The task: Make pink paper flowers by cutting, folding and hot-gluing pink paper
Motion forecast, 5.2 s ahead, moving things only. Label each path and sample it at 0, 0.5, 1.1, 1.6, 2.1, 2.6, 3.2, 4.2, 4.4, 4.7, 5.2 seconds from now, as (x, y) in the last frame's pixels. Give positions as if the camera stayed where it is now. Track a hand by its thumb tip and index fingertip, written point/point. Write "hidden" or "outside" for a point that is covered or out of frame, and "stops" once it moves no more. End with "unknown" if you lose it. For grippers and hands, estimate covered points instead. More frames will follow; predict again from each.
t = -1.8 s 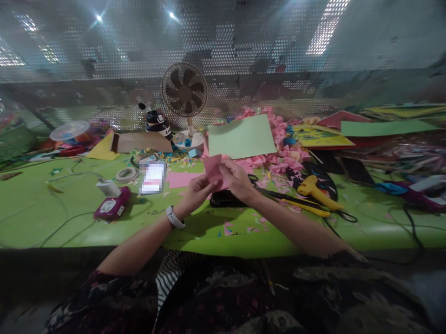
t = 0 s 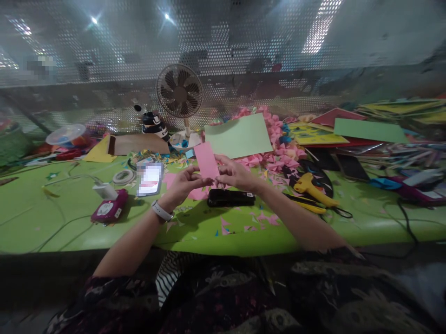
small pink paper piece: (206, 161) (205, 159) (202, 173) (197, 166) (183, 158) (185, 156) (194, 158) (193, 158) (197, 160) (197, 160) (184, 164)
black-handled scissors: (243, 178) (243, 178) (243, 178) (238, 174) (225, 161) (207, 172) (214, 162) (213, 164) (212, 163) (218, 157) (239, 173)
left hand: (210, 181)/(207, 171) (209, 179)/(204, 169) (204, 172)/(201, 172) (197, 166)/(193, 166) (184, 159)/(182, 159) (183, 159)/(182, 158) (195, 164)/(187, 162) (194, 164)/(188, 162) (197, 167)/(193, 164) (197, 168)/(193, 165) (184, 164)/(181, 170)
right hand: (216, 180)/(207, 159) (213, 173)/(210, 154) (227, 169)/(223, 163) (248, 182)/(251, 181) (232, 167)/(235, 170) (219, 172)/(220, 183) (227, 161)/(222, 172) (223, 162)/(221, 173) (221, 162)/(219, 173) (228, 155)/(224, 166) (244, 175)/(254, 175)

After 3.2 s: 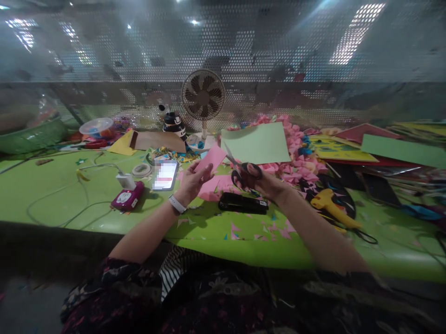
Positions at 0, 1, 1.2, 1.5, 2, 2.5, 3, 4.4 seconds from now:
small pink paper piece: (211, 160) (210, 159) (215, 162) (214, 162) (199, 165) (225, 163) (222, 173) (224, 178)
black-handled scissors: (238, 166) (237, 167) (236, 166) (243, 161) (254, 180) hidden hidden hidden
left hand: (212, 165)/(204, 163) (211, 165)/(205, 163) (214, 169)/(209, 166) (214, 169)/(209, 166) (200, 164)/(196, 170) (221, 170)/(224, 173) (221, 176)/(223, 174) (226, 179)/(224, 183)
right hand: (246, 166)/(238, 176) (242, 167)/(237, 177) (240, 166)/(235, 177) (248, 160)/(241, 171) (258, 183)/(269, 184) (232, 167)/(230, 167) (234, 173)/(223, 167) (228, 172)/(228, 175)

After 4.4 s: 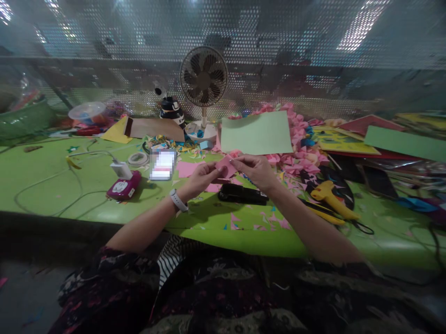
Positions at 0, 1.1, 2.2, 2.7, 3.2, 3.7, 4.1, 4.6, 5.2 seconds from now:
small pink paper piece: (225, 168) (226, 168) (224, 171) (225, 171) (230, 153) (217, 159) (215, 159) (206, 151) (205, 149)
black-handled scissors: hidden hidden hidden hidden (248, 173) (253, 172) (253, 171) (241, 159) (237, 162)
left hand: (227, 169)/(225, 173) (227, 170)/(227, 173) (223, 174)/(224, 174) (215, 169)/(220, 170) (218, 161)/(218, 155) (219, 159)/(215, 163) (219, 159)/(214, 164) (207, 152)/(208, 154) (204, 152)/(207, 149)
right hand: (230, 162)/(229, 165) (230, 163)/(232, 167) (231, 168)/(228, 170) (235, 164)/(233, 160) (234, 156)/(234, 162) (260, 177)/(263, 175) (260, 179)/(265, 180) (247, 163)/(247, 169) (244, 163)/(241, 173)

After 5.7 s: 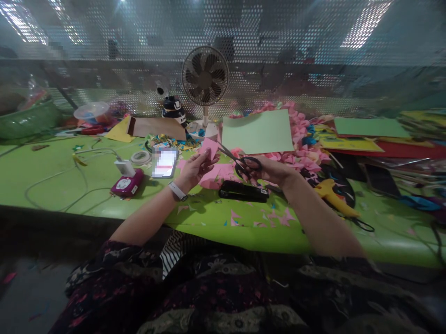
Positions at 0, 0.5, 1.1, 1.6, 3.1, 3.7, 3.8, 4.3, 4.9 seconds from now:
left hand: (209, 151)/(209, 152) (207, 150)/(207, 151) (204, 150)/(207, 146) (203, 149)/(205, 146) (211, 151)/(209, 156) (212, 153)/(211, 156) (214, 155)/(213, 158) (216, 158)/(217, 159) (216, 158)/(215, 162)
right hand: (241, 161)/(241, 170) (251, 155)/(244, 164) (243, 161)/(241, 170) (240, 163)/(240, 172) (241, 157)/(239, 169) (237, 159)/(238, 173) (238, 159)/(237, 172) (237, 160)/(237, 172) (240, 155)/(241, 163)

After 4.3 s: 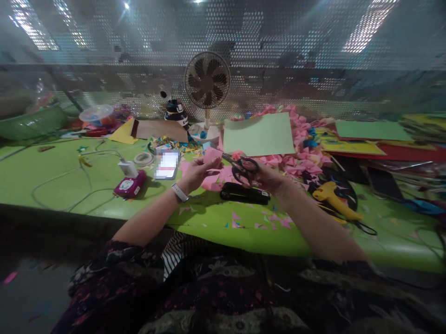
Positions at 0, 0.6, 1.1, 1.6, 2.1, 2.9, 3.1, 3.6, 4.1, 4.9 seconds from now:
small pink paper piece: (213, 157) (213, 157) (201, 157) (220, 160) (234, 158) (227, 167) (226, 168) (227, 169) stops
black-handled scissors: (234, 163) (239, 156) (252, 170) hidden hidden hidden hidden hidden hidden hidden
left hand: (217, 160)/(218, 162) (218, 160)/(217, 164) (210, 161)/(197, 169) (225, 170)/(209, 173) (210, 161)/(201, 157) (225, 165)/(225, 169) (224, 164)/(229, 166) (228, 171)/(232, 168) (228, 171)/(231, 171) (229, 172)/(231, 173)
right hand: (238, 162)/(238, 174) (241, 157)/(242, 165) (255, 174)/(261, 172) (233, 160)/(235, 162) (234, 159)/(240, 163) (229, 170)/(226, 169) (229, 166)/(229, 167) (228, 166)/(231, 168) (227, 167)/(231, 169) (228, 164)/(237, 171)

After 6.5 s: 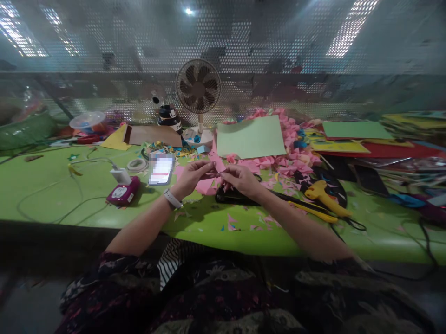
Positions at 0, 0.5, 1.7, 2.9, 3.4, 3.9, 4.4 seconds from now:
small pink paper piece: (217, 164) (215, 169) (222, 173) (221, 176) (224, 176) (214, 171) (210, 159)
black-handled scissors: hidden hidden hidden hidden hidden (246, 174) (242, 162)
left hand: (215, 165)/(215, 167) (214, 169)/(214, 171) (219, 173)/(224, 174) (223, 180)/(220, 183) (221, 176)/(219, 177) (215, 165)/(213, 167) (213, 160)/(211, 164)
right hand: (217, 174)/(221, 179) (224, 176)/(215, 171) (220, 170)/(224, 171) (220, 171)/(228, 180) (228, 165)/(234, 175) (251, 184)/(256, 180) (243, 171)/(249, 169)

